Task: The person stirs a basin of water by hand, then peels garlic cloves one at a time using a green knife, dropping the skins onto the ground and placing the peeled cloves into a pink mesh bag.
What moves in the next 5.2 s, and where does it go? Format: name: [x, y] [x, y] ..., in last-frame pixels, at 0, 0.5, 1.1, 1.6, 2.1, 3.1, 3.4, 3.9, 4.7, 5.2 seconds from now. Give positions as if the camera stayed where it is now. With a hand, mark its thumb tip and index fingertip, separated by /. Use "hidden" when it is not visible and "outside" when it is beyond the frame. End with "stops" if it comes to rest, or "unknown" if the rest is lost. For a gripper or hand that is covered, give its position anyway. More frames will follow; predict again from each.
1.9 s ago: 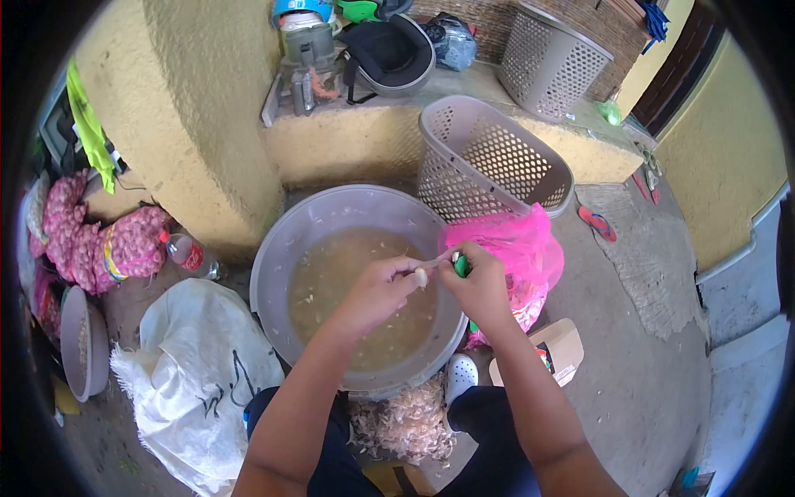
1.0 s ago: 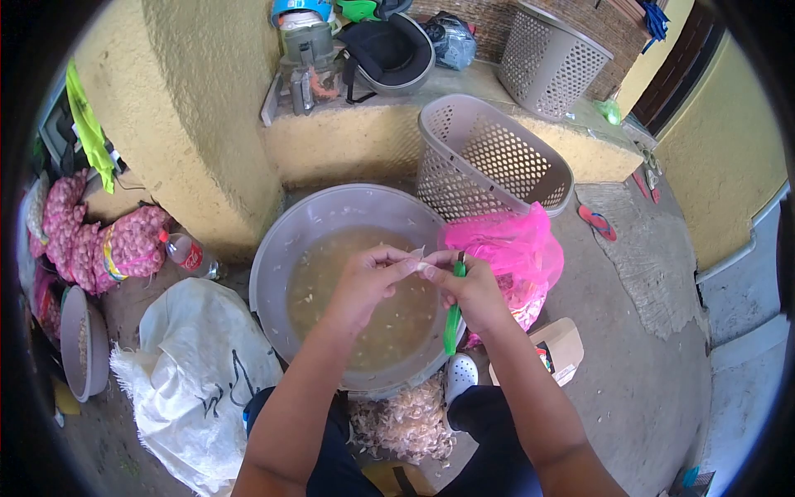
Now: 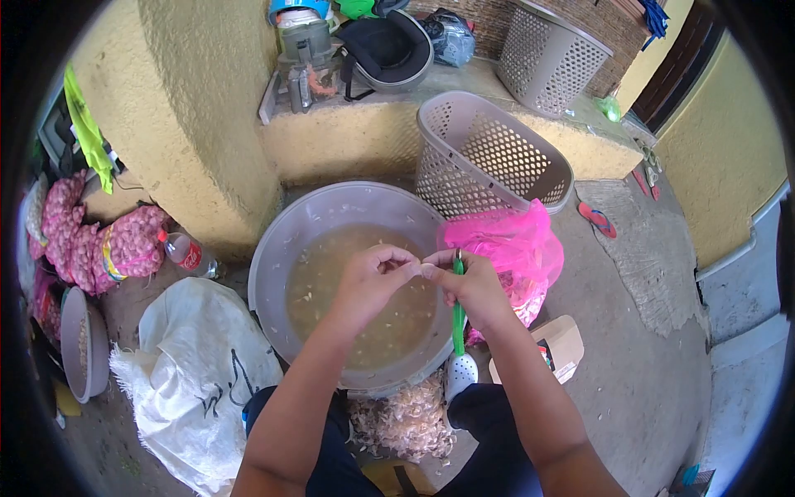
green knife: [458, 311] [454, 311] [451, 309] [451, 310] [451, 313] [456, 308] [459, 308] [445, 281] [450, 308] [449, 300]
garlic skin: hidden hidden hidden hidden hidden hidden hidden hidden [415, 268] [400, 261]
left hand: [416, 267]/[415, 262] [412, 262]/[417, 271] [412, 261]/[419, 268] [406, 259]/[414, 264] [414, 257]/[416, 262] [412, 270]/[407, 272] [412, 266]/[408, 265] [419, 275]/[417, 268] [414, 268]/[415, 275] [397, 259]/[396, 257]
right hand: [427, 270]/[430, 267] [427, 268]/[426, 262] [423, 274]/[424, 262] [422, 267]/[421, 258] [434, 258]/[432, 252] [425, 276]/[422, 265] [430, 271]/[428, 257] [428, 284]/[431, 248] [433, 263]/[435, 243] [429, 314]/[433, 303]

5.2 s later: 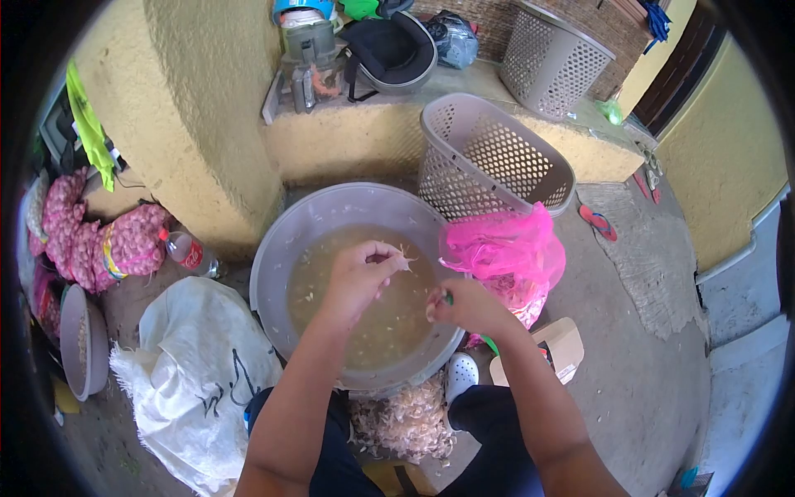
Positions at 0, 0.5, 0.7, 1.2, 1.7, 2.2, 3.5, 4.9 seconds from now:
green knife: [452, 302] [504, 289] [510, 292] [510, 313] [454, 284] [446, 272] [432, 288] [456, 276]
garlic clove: hidden hidden hidden hidden [412, 261] [415, 257] [411, 250] [432, 263]
garlic skin: [405, 262] [429, 288] hidden hidden hidden hidden hidden hidden
left hand: [402, 260]/[400, 258] [430, 291]/[431, 287] [447, 384]/[449, 382] [458, 373]/[464, 366] [411, 263]/[408, 255] [404, 250]/[408, 252] [402, 248]/[410, 238] [427, 265]/[432, 262]
right hand: [432, 315]/[436, 304] [519, 226]/[513, 223] [517, 228]/[512, 222] [476, 268]/[484, 268] [439, 288]/[453, 277] [419, 278]/[435, 274] [410, 295]/[433, 286] [431, 276]/[435, 255]

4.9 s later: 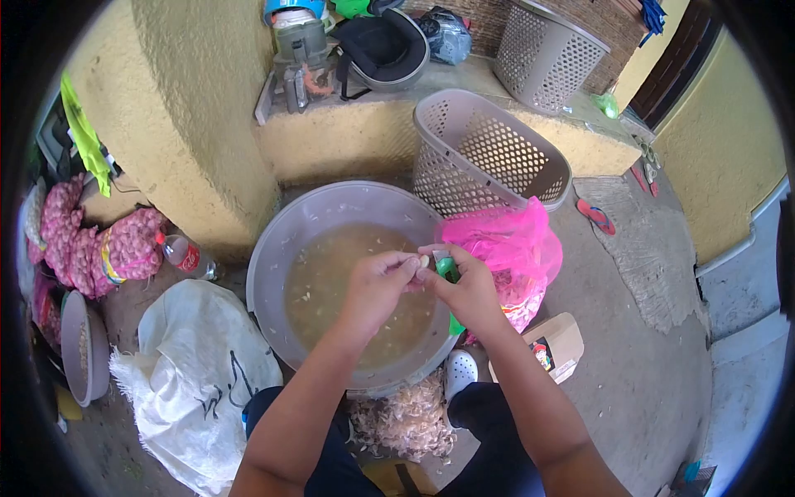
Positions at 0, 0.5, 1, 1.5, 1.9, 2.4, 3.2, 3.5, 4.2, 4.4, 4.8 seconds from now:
green knife: [448, 273] [448, 274] [450, 298] [447, 286] [441, 304] [437, 304] [442, 306] [440, 309] [443, 314] stops
left hand: [419, 262]/[424, 260] [417, 257]/[422, 264] [420, 257]/[424, 255] [415, 253]/[420, 257] [409, 251]/[408, 256] [408, 246]/[410, 247] [407, 256]/[409, 259] [404, 252]/[406, 255] [401, 249]/[411, 248] [398, 250]/[410, 251] [408, 261]/[411, 258]
right hand: [423, 274]/[426, 252] [423, 275]/[426, 254] [426, 266]/[428, 247] [420, 272]/[425, 250] [418, 265]/[416, 255] [420, 263]/[420, 253] [414, 267]/[415, 265] [422, 260]/[414, 255] [430, 260]/[414, 265] [428, 265]/[413, 268] [426, 270]/[421, 274]

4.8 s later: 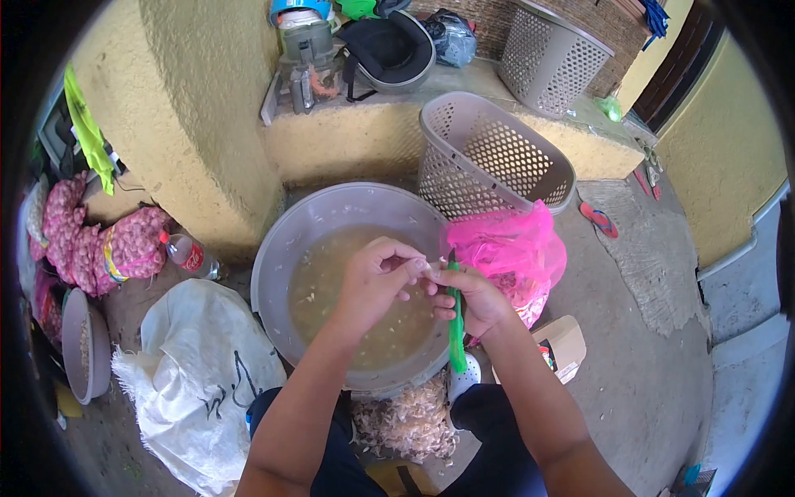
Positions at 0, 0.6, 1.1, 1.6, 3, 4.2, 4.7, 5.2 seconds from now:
green knife: [456, 317] [450, 321] [444, 324] [449, 325] [437, 304] [454, 309] [424, 393] [450, 369]
left hand: [417, 263]/[420, 260] [430, 275]/[428, 262] [423, 273]/[420, 267] [420, 262]/[423, 249] [390, 246]/[394, 243] [412, 266]/[414, 261] [342, 265]/[342, 261] [314, 292]/[316, 294]
right hand: [435, 272]/[430, 276] [443, 258]/[438, 269] [438, 263]/[434, 270] [433, 270]/[429, 275] [424, 315]/[423, 307] [422, 274]/[421, 269] [427, 405]/[423, 394] [460, 379]/[466, 366]

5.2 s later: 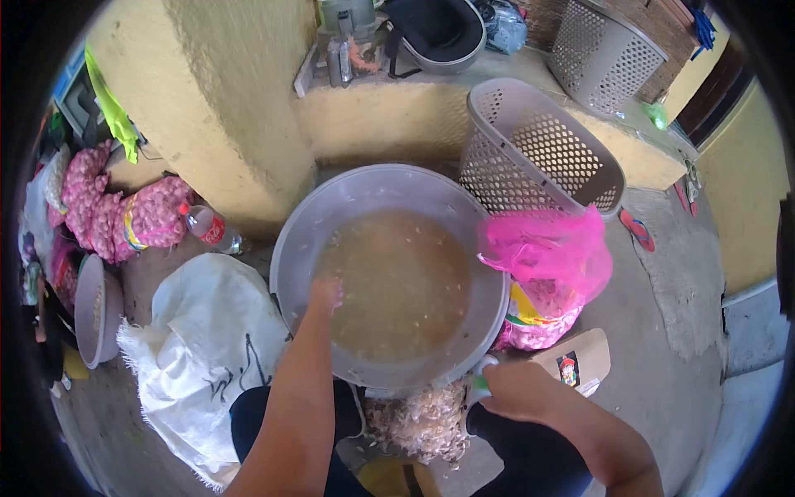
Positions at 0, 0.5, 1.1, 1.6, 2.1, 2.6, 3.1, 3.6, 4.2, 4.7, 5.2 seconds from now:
left hand: [338, 278]/[340, 280] [406, 289]/[407, 286] [384, 270]/[380, 267] [427, 301]/[430, 289] [429, 283]/[427, 277] [430, 273]/[431, 273] [438, 287]/[435, 283] [454, 295]/[453, 289] [442, 273]/[446, 274] [454, 306]/[455, 300] [447, 287]/[449, 285]
right hand: [489, 397]/[496, 382] [495, 406]/[488, 383] [489, 400]/[475, 372] stops

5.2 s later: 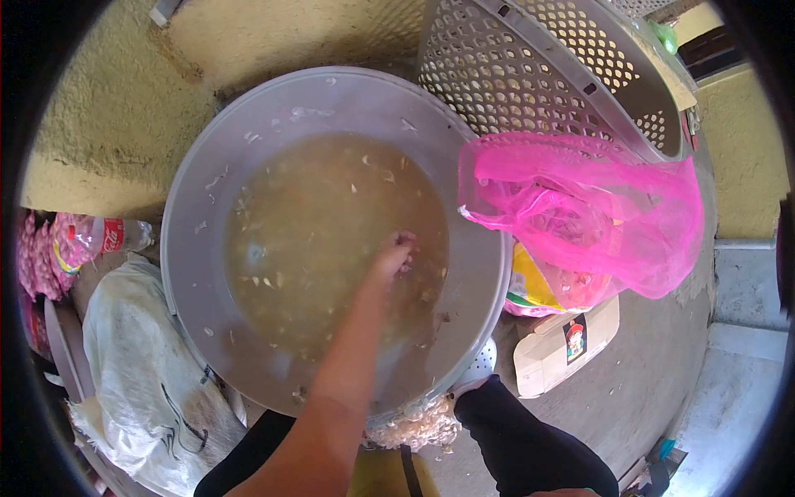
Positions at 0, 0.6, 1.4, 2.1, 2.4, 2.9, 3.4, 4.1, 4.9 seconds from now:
handful of garlic cloves: hidden hidden hidden [381, 237] [377, 239] hidden hidden [394, 216] [414, 204]
left hand: [413, 244]/[416, 241] [420, 251]/[427, 244] [427, 265]/[428, 262] [375, 230]/[390, 225] [377, 222]/[388, 217] [414, 243]/[411, 242] [427, 247]/[428, 242] [397, 188]/[405, 198] [418, 180]/[420, 186]

